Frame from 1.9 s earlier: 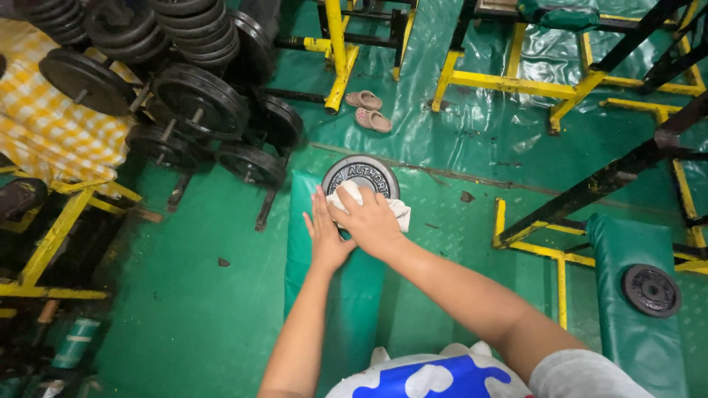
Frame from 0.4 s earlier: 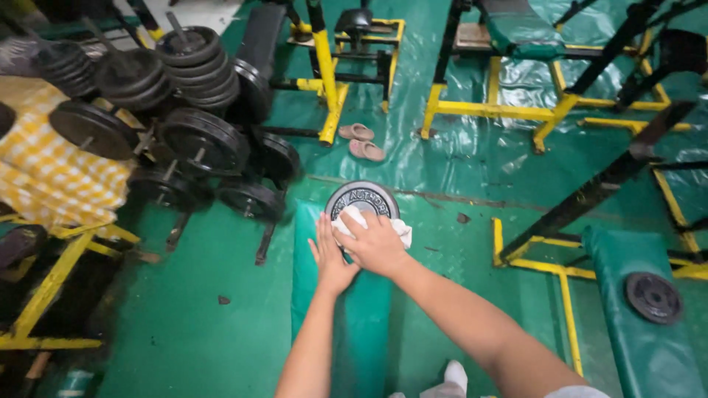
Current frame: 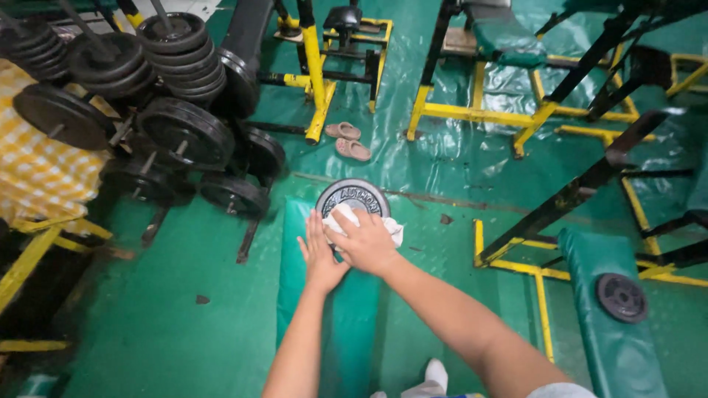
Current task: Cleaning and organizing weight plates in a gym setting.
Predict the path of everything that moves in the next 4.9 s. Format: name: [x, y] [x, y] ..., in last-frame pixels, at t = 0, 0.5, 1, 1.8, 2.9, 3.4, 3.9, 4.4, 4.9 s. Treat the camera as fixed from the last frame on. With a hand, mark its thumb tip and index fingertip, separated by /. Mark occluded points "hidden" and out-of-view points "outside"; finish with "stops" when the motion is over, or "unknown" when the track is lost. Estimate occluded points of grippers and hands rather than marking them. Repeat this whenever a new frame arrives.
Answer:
white cleaning cloth: [363, 223] [361, 223] [363, 224] [371, 198] [356, 218] [382, 208] [395, 213] stops
right hand: [340, 246]/[325, 226] [340, 244]/[324, 225] [340, 244]/[325, 225] [351, 209]/[339, 192] [334, 229]/[324, 212] [379, 224]/[366, 203] [369, 207]/[389, 183] [375, 203]/[389, 185] [374, 203]/[382, 183]

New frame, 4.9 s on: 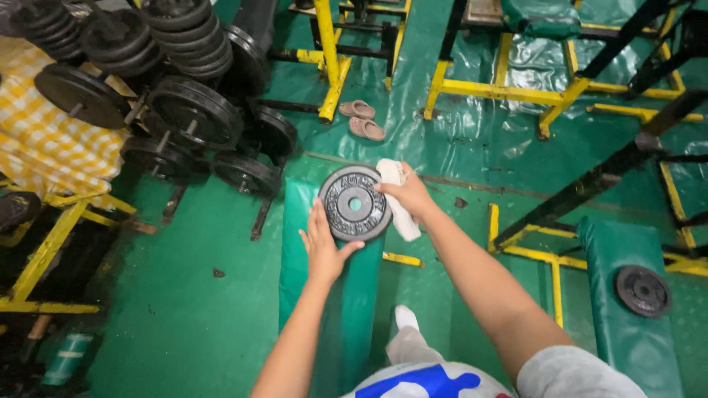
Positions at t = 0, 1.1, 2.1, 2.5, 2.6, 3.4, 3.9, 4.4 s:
small black weight plate: [355, 203] [376, 210] [336, 212] [347, 215] [348, 216] [357, 218] [356, 212] [351, 216]
white cleaning cloth: [398, 199] [414, 227] [344, 243] [357, 248] [358, 250] [363, 201] [372, 230] [365, 220]
left hand: [364, 245]/[314, 201] [388, 248]/[340, 208] [302, 221]/[289, 189] [324, 227]/[314, 196] [329, 229]/[313, 195] [352, 255]/[316, 194] [350, 254]/[317, 193] [357, 232]/[317, 190]
right hand: [377, 189]/[386, 168] [399, 218]/[419, 192] [352, 247]/[331, 247] [362, 257]/[340, 256] [362, 261]/[342, 260] [344, 214]/[343, 177] [372, 244]/[354, 222] [370, 228]/[372, 201]

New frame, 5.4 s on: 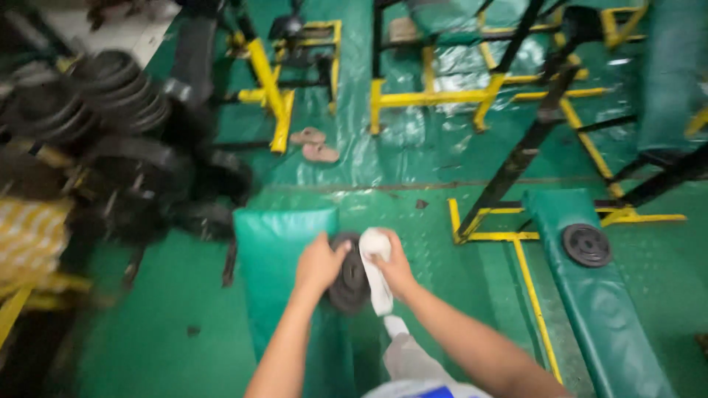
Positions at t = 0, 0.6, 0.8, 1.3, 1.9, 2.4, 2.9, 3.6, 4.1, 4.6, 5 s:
small black weight plate: [350, 272] [461, 300] [489, 301] [560, 279] [530, 253] [455, 219] [405, 189] [341, 147] [282, 189] [215, 223] [171, 239]
white cleaning cloth: [377, 268] [507, 298] [535, 301] [597, 301] [615, 279] [615, 279] hidden hidden hidden hidden hidden
left hand: [347, 238]/[326, 239] [462, 279]/[457, 265] [494, 281]/[489, 263] [567, 263]/[559, 243] [534, 230]/[523, 216] [453, 195]/[448, 189] [394, 171]/[387, 170] [326, 141]/[317, 146] [269, 192]/[262, 205] [202, 234]/[206, 249] [167, 261]/[177, 268]
right hand: [366, 253]/[375, 228] [481, 284]/[492, 267] [509, 288]/[519, 276] [579, 289]/[598, 288] [543, 240]/[525, 252] [468, 209]/[459, 223] [412, 176]/[409, 191] [341, 138]/[346, 149] [272, 168]/[276, 175] [204, 202]/[192, 206] [162, 211]/[125, 217]

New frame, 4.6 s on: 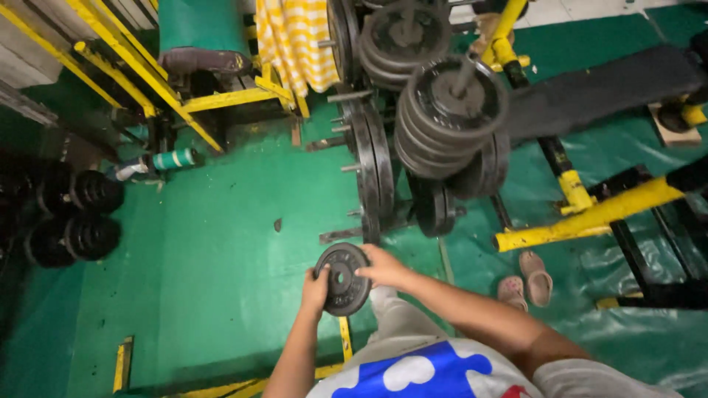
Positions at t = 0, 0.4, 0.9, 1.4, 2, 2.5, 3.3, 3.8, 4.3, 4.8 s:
small black weight plate: [342, 280] [304, 243] [254, 183] [233, 138] [301, 39] outside outside outside outside outside
left hand: [329, 265]/[321, 265] [291, 240]/[293, 244] [253, 190]/[273, 195] [229, 142]/[234, 152] [287, 45]/[288, 42] outside outside outside outside outside
right hand: [356, 271]/[356, 248] [320, 245]/[308, 205] [261, 189]/[260, 149] [246, 147]/[258, 123] [319, 55]/[336, 38] outside outside outside outside outside

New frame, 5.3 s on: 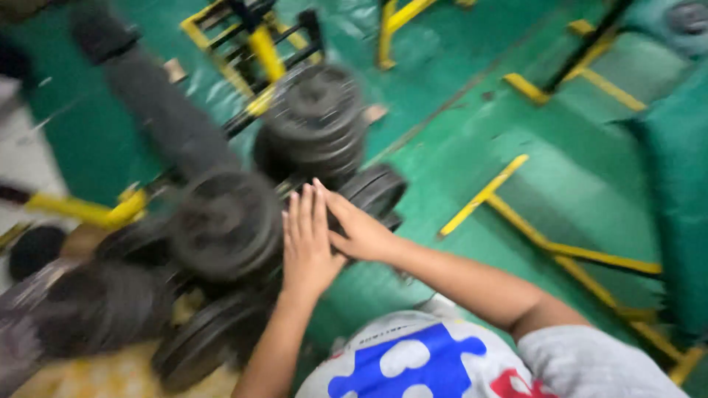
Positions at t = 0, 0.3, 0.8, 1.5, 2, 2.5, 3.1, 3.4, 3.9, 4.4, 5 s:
small black weight plate: [688, 18] [688, 18] [688, 18] [688, 18] [688, 18] [688, 18] [688, 18] [640, 32] [636, 31] [622, 39] [644, 40]
white cleaning cloth: hidden outside outside outside outside outside outside outside [689, 47] [662, 15] [680, 20]
left hand: [345, 254]/[317, 195] [465, 202]/[469, 139] [536, 118]/[563, 66] [527, 4]/outside outside [662, 27]/[695, 5] [680, 23]/[663, 11] [643, 30]/[621, 21] [639, 30]/[607, 23] [629, 39]/[596, 38] [653, 20]/[630, 32]
right hand: [324, 237]/[318, 190] [461, 184]/[470, 139] [533, 122]/[551, 81] [521, 16]/outside [593, 27]/[636, 24] [704, 17]/outside outside [699, 37]/outside [686, 47]/[696, 44] [652, 23]/[653, 9] [666, 20]/[668, 13]

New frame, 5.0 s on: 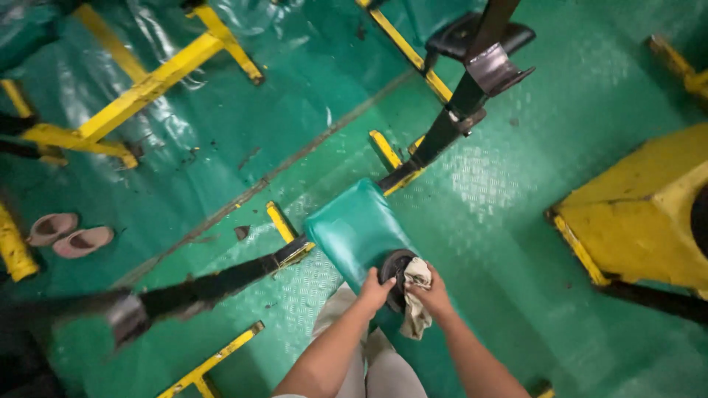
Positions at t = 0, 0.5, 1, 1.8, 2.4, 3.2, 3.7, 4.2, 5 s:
small black weight plate: [398, 281] [380, 364] outside outside outside outside outside outside outside
white cleaning cloth: [417, 296] [405, 360] outside outside outside outside outside outside outside
left hand: [395, 277]/[381, 269] [379, 339]/[360, 327] outside outside outside outside outside outside outside
right hand: [406, 286]/[427, 260] [399, 338]/[410, 317] [310, 388]/[311, 382] outside outside outside outside outside outside

